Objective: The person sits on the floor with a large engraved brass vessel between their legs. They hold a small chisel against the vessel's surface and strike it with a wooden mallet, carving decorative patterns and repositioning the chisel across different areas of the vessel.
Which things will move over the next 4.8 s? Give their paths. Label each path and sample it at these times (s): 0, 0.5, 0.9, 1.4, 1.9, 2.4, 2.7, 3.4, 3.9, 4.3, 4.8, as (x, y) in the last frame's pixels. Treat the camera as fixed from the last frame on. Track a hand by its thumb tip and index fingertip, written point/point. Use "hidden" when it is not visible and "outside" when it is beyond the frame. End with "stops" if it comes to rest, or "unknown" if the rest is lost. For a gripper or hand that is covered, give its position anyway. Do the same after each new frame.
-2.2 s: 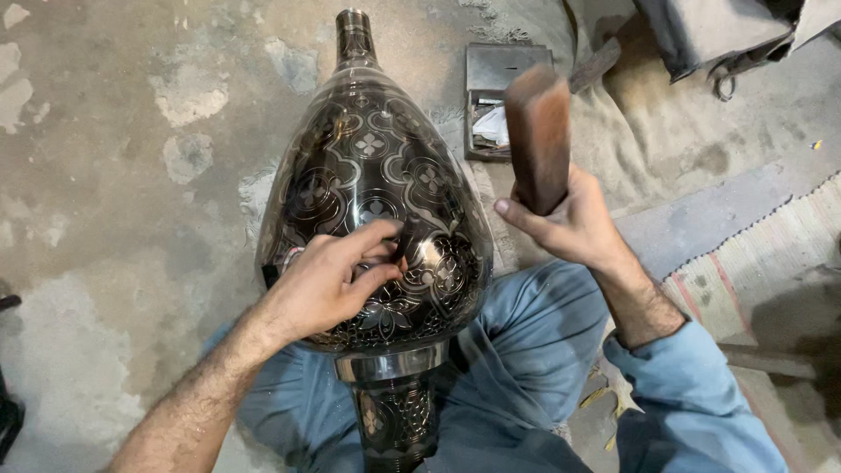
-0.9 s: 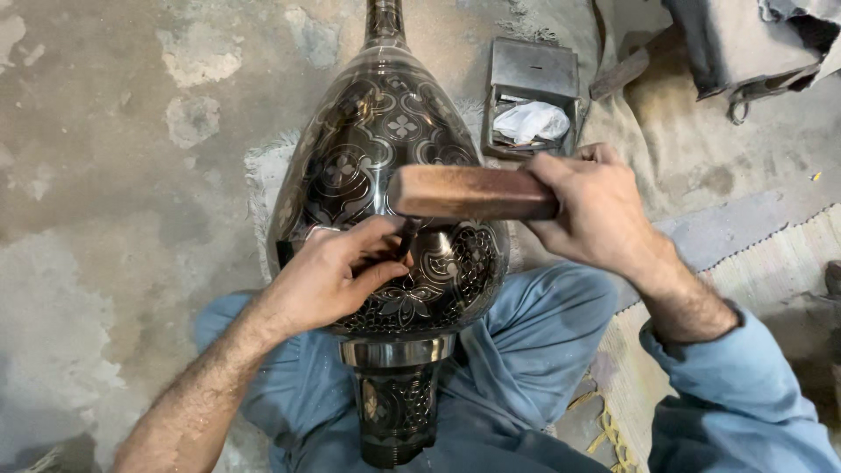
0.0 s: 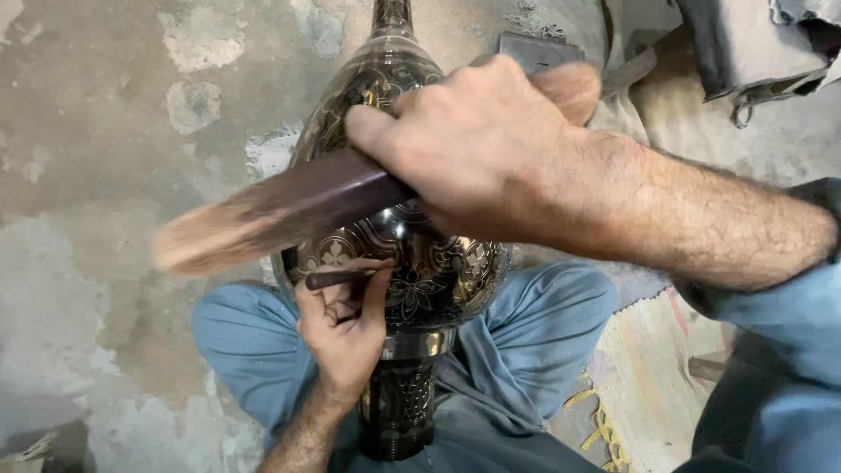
wooden mallet: (388, 171) (433, 141) (469, 152) (509, 191) (546, 268) (514, 229) (533, 218) (506, 142) (486, 136) (427, 153) (392, 147)
small metal chisel: (344, 276) (360, 255) (384, 243) (419, 232) (446, 269) (433, 225) (445, 234) (403, 219) (359, 234) (352, 252) (361, 229)
left hand: (382, 277)/(349, 270) (382, 270)/(363, 250) (387, 266)/(376, 242) (411, 259)/(429, 221) (407, 278)/(444, 260) (416, 255)/(436, 218) (427, 263)/(465, 217) (397, 252)/(403, 208) (382, 256)/(365, 239) (381, 261)/(358, 248) (385, 255)/(369, 234)
right hand: (390, 167)/(368, 125) (420, 164)/(428, 144) (497, 155)/(471, 126) (506, 232)/(520, 193) (541, 266)/(551, 253) (532, 256)/(540, 229) (522, 238)/(538, 218) (509, 195)/(524, 148) (500, 142)/(481, 111) (419, 163)/(416, 139) (422, 158)/(388, 116)

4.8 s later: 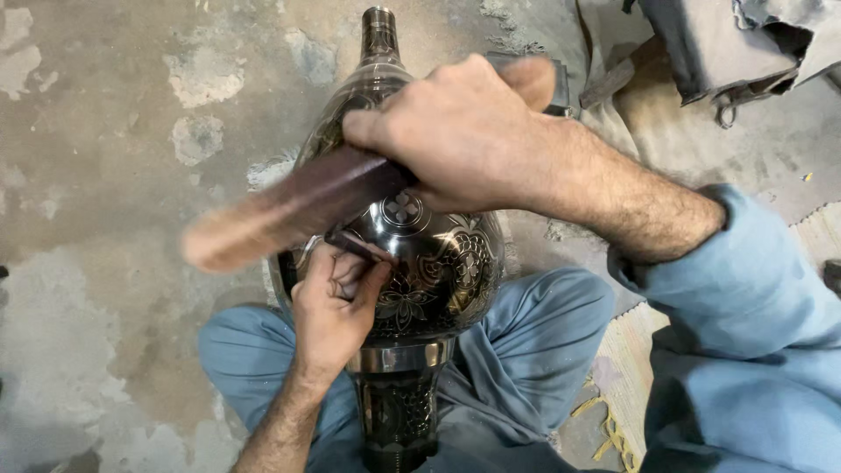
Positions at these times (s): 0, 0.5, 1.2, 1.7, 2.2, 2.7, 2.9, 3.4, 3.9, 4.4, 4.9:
wooden mallet: (381, 166) (396, 127) (409, 129) (494, 209) (518, 212) (492, 185) (474, 169) (457, 138) (348, 168) (364, 124) (464, 155)
small metal chisel: (357, 246) (382, 237) (379, 237) (401, 224) (433, 234) (400, 222) (390, 224) (348, 243) (343, 257) (369, 232) (392, 226)
left hand: (382, 269)/(365, 250) (391, 265)/(385, 241) (391, 263)/(388, 235) (400, 253)/(411, 212) (410, 260)/(443, 228) (397, 253)/(404, 215) (390, 256)/(391, 217) (381, 260)/(361, 245) (376, 264)/(348, 248) (388, 253)/(377, 234) (394, 256)/(393, 219)
right hand: (410, 174)/(376, 137) (424, 183)/(426, 130) (450, 169)/(453, 120) (508, 237)/(514, 207) (510, 243)/(527, 215) (514, 210)/(512, 175) (497, 186)/(490, 156) (463, 151)/(449, 129) (383, 164)/(343, 136) (409, 157)/(393, 107) (485, 176)/(474, 142)

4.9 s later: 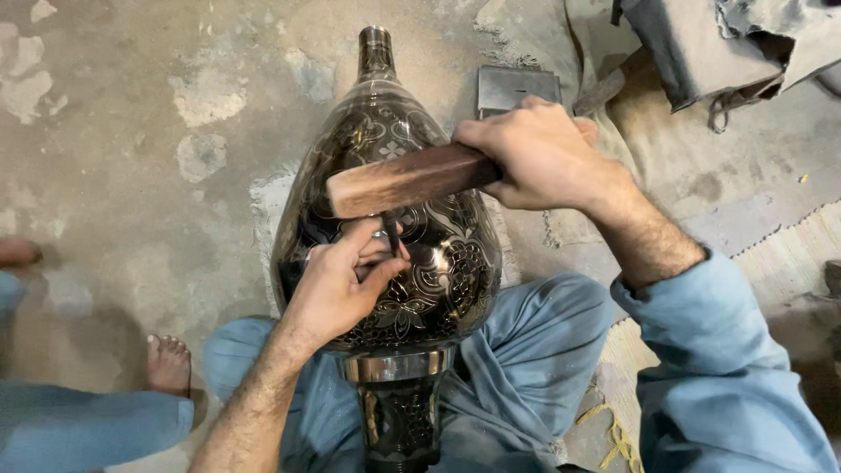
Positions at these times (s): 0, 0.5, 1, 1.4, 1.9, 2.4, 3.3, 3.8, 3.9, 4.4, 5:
wooden mallet: (460, 166) (478, 163) (429, 131) (456, 154) (526, 140) (514, 243) (554, 239) (510, 212) (553, 148) (489, 191) (506, 238)
small metal chisel: (392, 236) (399, 236) (372, 247) (382, 235) (418, 230) (451, 258) (454, 255) (424, 235) (416, 235) (409, 239) (438, 226)
left hand: (394, 266)/(392, 230) (401, 268)/(393, 222) (393, 264)/(375, 246) (395, 261)/(386, 235) (412, 261)/(415, 213) (430, 279)/(465, 242) (428, 271)/(469, 240) (410, 265)/(424, 225) (405, 262)/(414, 218) (401, 268)/(405, 223) (421, 255)/(443, 214)
right hand: (481, 185)/(470, 153) (499, 186)/(491, 149) (455, 178)/(458, 140) (488, 165)/(463, 134) (501, 195)/(516, 165) (512, 263)/(525, 244) (509, 260)/(524, 251) (517, 221)/(531, 208) (513, 201)/(528, 193) (513, 207)/(511, 180) (521, 260)/(527, 236)

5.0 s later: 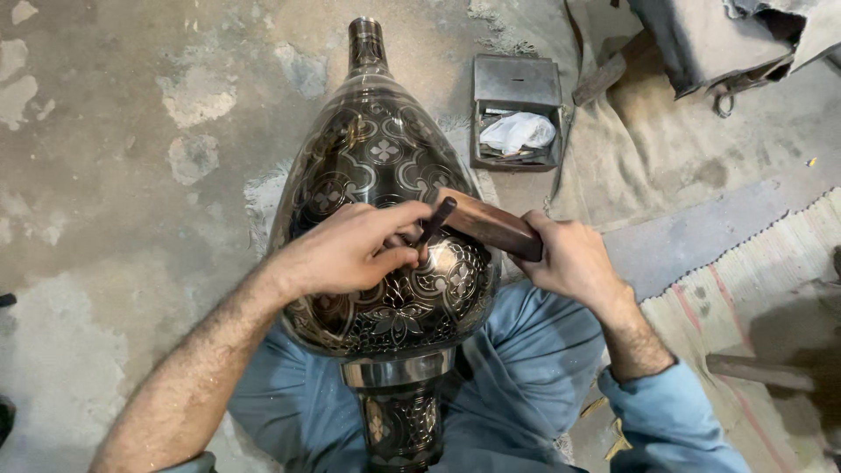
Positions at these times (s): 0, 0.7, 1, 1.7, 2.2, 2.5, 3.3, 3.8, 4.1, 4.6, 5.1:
wooden mallet: (506, 233) (550, 189) (493, 183) (469, 149) (379, 150) (407, 152) (452, 150) (533, 175) (529, 215) (542, 323) (522, 263)
small metal chisel: (435, 225) (432, 234) (413, 222) (369, 245) (348, 252) (357, 246) (403, 221) (427, 231) (363, 194) (291, 267) (350, 247)
left hand: (419, 256)/(440, 213) (408, 258)/(433, 216) (399, 251)/(408, 208) (383, 264)/(364, 235) (378, 270)/(350, 251) (383, 264)/(359, 239) (399, 255)/(399, 205) (417, 259)/(431, 213) (377, 224)/(374, 183) (317, 290)/(293, 257) (361, 272)/(356, 233)
right hand: (522, 255)/(527, 230) (510, 223)/(528, 213) (506, 211)/(506, 173) (490, 167)/(470, 137) (405, 150)/(369, 119) (415, 153)/(377, 121) (470, 183)/(483, 146) (507, 212)/(519, 168) (500, 252)/(510, 225) (504, 317)/(513, 311) (521, 295)/(535, 265)

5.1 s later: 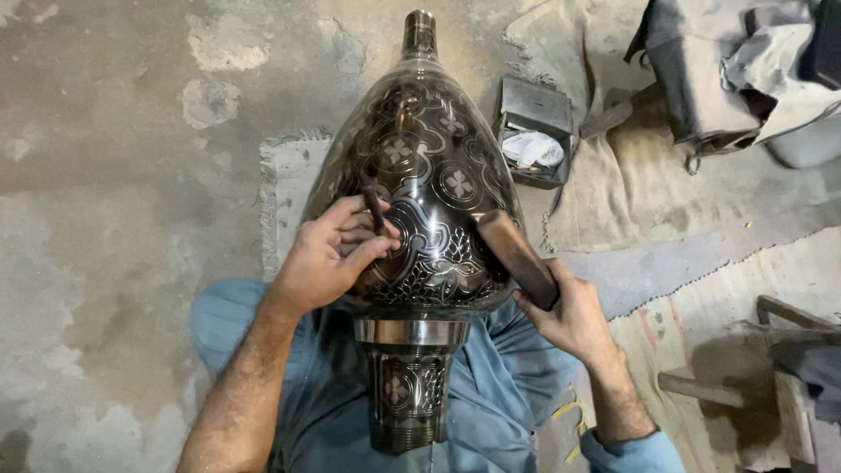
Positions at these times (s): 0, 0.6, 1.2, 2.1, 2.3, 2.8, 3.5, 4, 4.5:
wooden mallet: (523, 265) (477, 171) (446, 158) (543, 262) (615, 254) (546, 226) (452, 155) (329, 154) (349, 187)
small metal chisel: (377, 217) (405, 223) (376, 233) (442, 249) (443, 250) (438, 244) (391, 232) (351, 247) (351, 253)
left hand: (384, 243)/(385, 204) (404, 252)/(410, 210) (391, 252)/(378, 226) (416, 267)/(452, 236) (418, 263)/(457, 236) (412, 264)/(442, 233) (395, 258)/(398, 228) (377, 261)/(360, 241) (376, 267)/(355, 254)
right hand: (518, 295)/(534, 268) (506, 206)/(508, 160) (464, 176)/(432, 134) (549, 287)/(564, 257) (547, 274)/(566, 270) (541, 256)/(557, 216) (469, 175)/(477, 149) (360, 175)/(333, 123) (354, 175)/(340, 159)

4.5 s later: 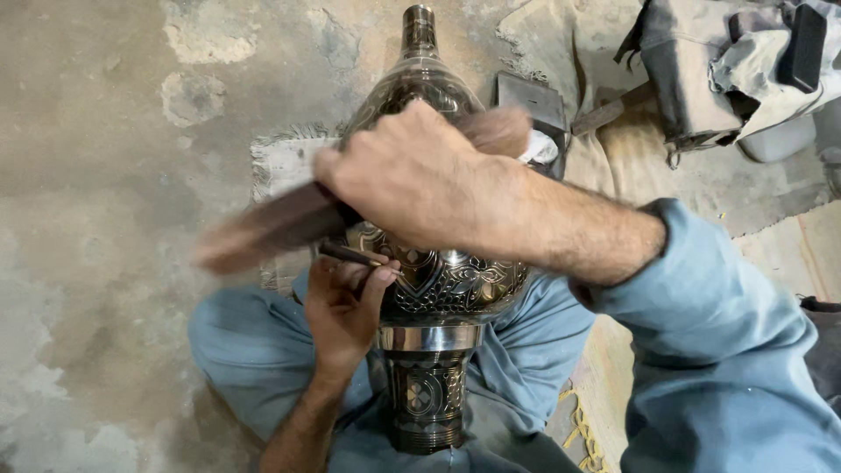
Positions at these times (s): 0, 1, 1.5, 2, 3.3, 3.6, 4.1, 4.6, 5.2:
wooden mallet: (361, 193) (531, 226) (555, 239) (560, 264) (420, 158) (369, 177) (417, 141) (437, 149) (471, 161)
small metal chisel: (357, 258) (432, 245) (442, 254) (447, 270) (366, 269) (364, 258) (361, 255) (371, 252) (394, 233)
left hand: (384, 270)/(361, 258) (415, 268)/(433, 235) (416, 275)/(446, 250) (414, 279)/(453, 260) (391, 270)/(371, 257) (393, 267)/(381, 255) (392, 264)/(377, 252) (396, 264)/(378, 253) (407, 257)/(403, 229)
right hand: (366, 180)/(352, 164) (534, 250)/(546, 211) (533, 264)/(554, 239) (552, 279)/(566, 244) (360, 196)/(369, 178) (369, 188)/(371, 160) (432, 148)/(395, 106) (403, 175)/(394, 147) (477, 186)/(451, 142)

